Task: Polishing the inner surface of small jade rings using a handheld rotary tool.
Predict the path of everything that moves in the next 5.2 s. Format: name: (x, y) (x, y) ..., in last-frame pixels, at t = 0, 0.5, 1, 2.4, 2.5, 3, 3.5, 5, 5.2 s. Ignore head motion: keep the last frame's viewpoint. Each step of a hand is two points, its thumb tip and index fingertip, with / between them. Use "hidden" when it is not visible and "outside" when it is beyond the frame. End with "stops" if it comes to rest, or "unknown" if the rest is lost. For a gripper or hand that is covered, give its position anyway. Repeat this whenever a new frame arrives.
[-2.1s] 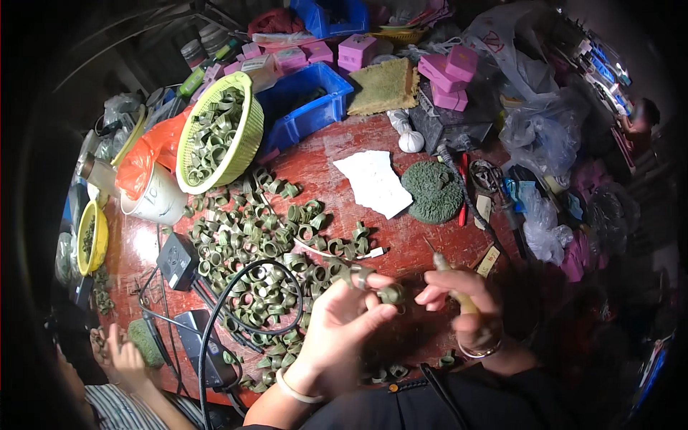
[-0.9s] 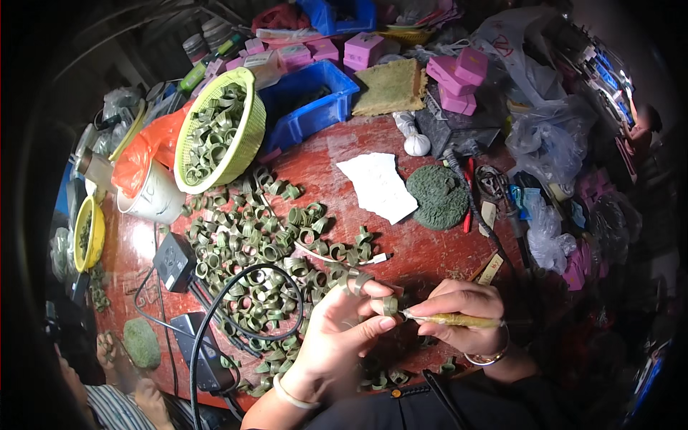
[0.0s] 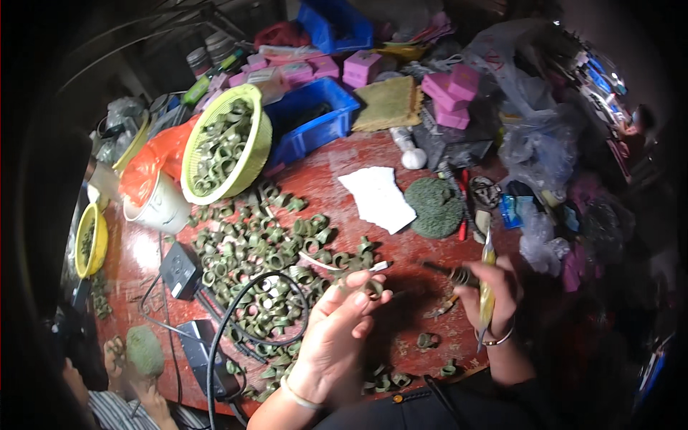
yellow double-ended carving tool: (487, 288) (471, 296) (468, 297) (487, 271) (492, 267) (469, 297) stops
black corded soldering iron: (464, 276) (442, 288) (438, 289) (471, 241) (472, 239) (438, 289) stops
right hand: (459, 282)/(475, 261) (432, 304)/(452, 277) (431, 304)/(448, 279) (474, 251)/(481, 241) (475, 254)/(482, 243) (434, 301)/(448, 277) stops

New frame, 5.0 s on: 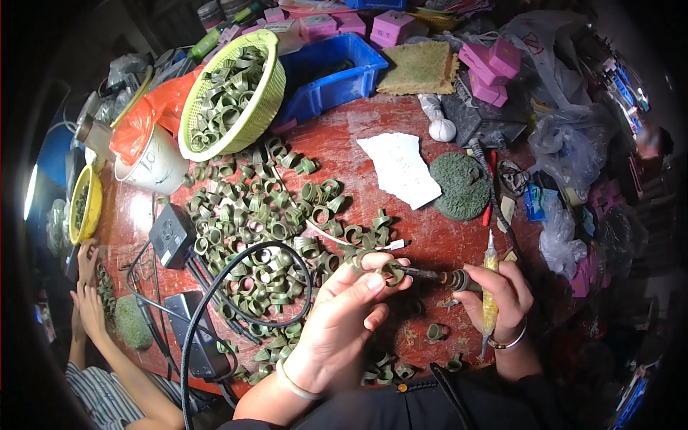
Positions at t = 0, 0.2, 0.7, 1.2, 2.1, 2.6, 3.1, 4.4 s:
yellow double-ended carving tool: (490, 292) (491, 291) (490, 291) (491, 291) (492, 291) (493, 291) (517, 271) (491, 291)
black corded soldering iron: (460, 281) (461, 280) (462, 280) (462, 279) (463, 279) (465, 280) (500, 234) (462, 279)
right hand: (453, 291)/(472, 267) (454, 290)/(472, 267) (454, 291)/(473, 267) (454, 291)/(473, 266) (455, 292)/(475, 266) (454, 291)/(475, 266) (498, 244)/(512, 234) (453, 292)/(473, 267)

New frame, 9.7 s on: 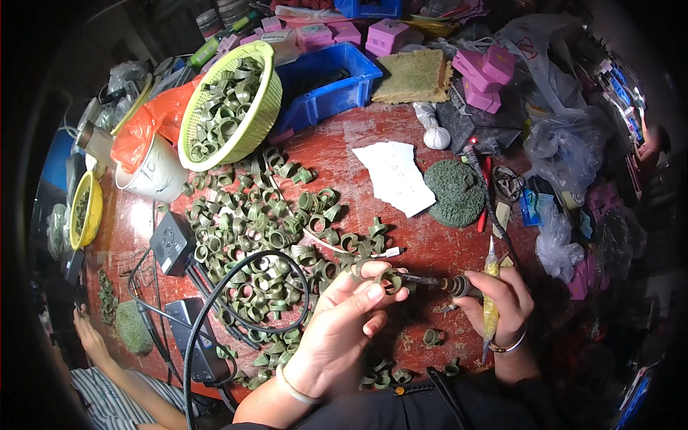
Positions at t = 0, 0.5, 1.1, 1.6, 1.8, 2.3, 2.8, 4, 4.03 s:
yellow double-ended carving tool: (490, 296) (489, 295) (490, 295) (518, 280) (547, 255) (527, 244) (531, 272) (453, 298) (452, 298)
black corded soldering iron: (461, 286) (459, 284) (459, 285) (498, 258) (536, 219) (529, 218) (536, 233) stops
green square-faced ring: (391, 282) (390, 279) (390, 281) (391, 287) (393, 290) (388, 299) (407, 297) (472, 238) (472, 238)
left hand: (376, 287)/(384, 267) (372, 284)/(383, 266) (375, 286)/(383, 269) (388, 299)/(382, 265) (393, 307)/(375, 262) (389, 314)/(370, 268) (401, 314)/(390, 268) (395, 308)/(390, 280) (402, 314)/(399, 284)
right hand: (452, 298)/(473, 273) (451, 298)/(472, 273) (451, 297)/(473, 272) (490, 264)/(511, 248) (535, 230)/(547, 224) (523, 231)/(533, 221) (508, 250)/(519, 233) (419, 300)/(421, 275) (417, 305)/(415, 279)

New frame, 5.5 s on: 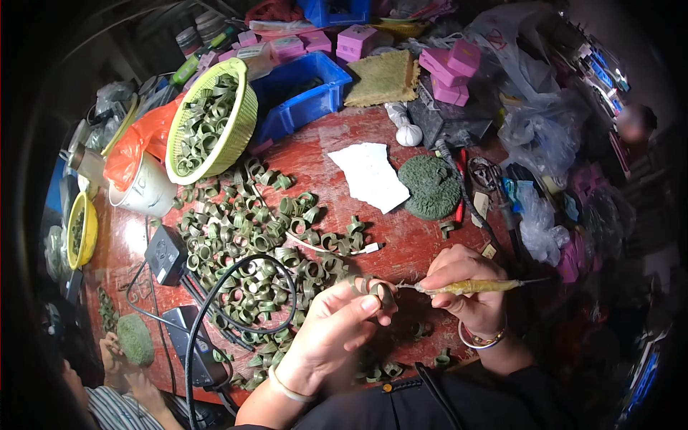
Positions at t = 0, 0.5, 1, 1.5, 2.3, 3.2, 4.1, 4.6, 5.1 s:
yellow double-ended carving tool: (473, 286) (466, 268) (468, 264) (470, 316) (463, 298) (507, 245) (475, 287) stops
black corded soldering iron: (507, 215) (507, 215) (507, 215) (507, 215) (507, 215) (499, 216) (437, 280) stops
green ring: (381, 292) (383, 298) (382, 295) (386, 298) (380, 293) (364, 290) (370, 286) stops
left hand: (367, 302)/(381, 289) (376, 311)/(384, 289) (377, 310)/(383, 280) (382, 313)/(384, 281) (380, 310)/(374, 282) (363, 291)/(359, 277) (375, 303)/(365, 272) unknown
right hand: (426, 304)/(426, 282) (446, 281)/(432, 280) (442, 284)/(428, 279) (419, 325)/(416, 305) (420, 314)/(420, 297) (488, 227)/(498, 216) (439, 292)/(445, 268) stops

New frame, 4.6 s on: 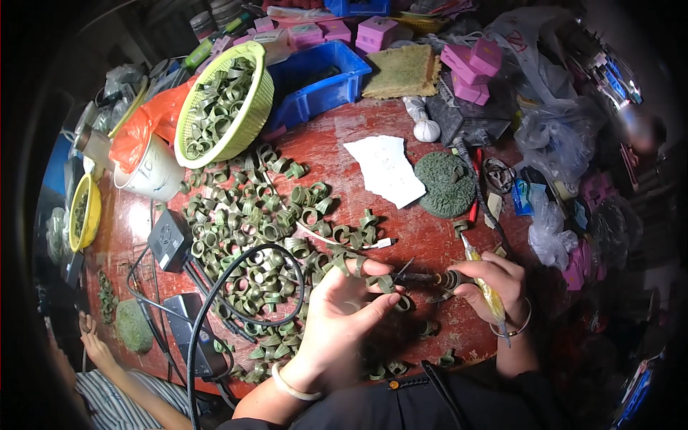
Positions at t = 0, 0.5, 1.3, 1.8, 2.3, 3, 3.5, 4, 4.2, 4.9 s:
yellow double-ended carving tool: (486, 288) (487, 287) (509, 260) (495, 287) (489, 288) (489, 287) (497, 284) (497, 284) (502, 280) (512, 259)
black corded soldering iron: (451, 279) (452, 279) (492, 225) (461, 277) (453, 279) (453, 279) (466, 273) (466, 273) (473, 264) (493, 219)
right hand: (449, 289)/(458, 267) (451, 288)/(460, 266) (491, 234)/(504, 224) (462, 292)/(473, 261) (451, 295)/(465, 265) (452, 294)/(466, 265) (460, 288)/(474, 260) (461, 285)/(474, 261) (468, 279)/(482, 254) (497, 231)/(510, 224)

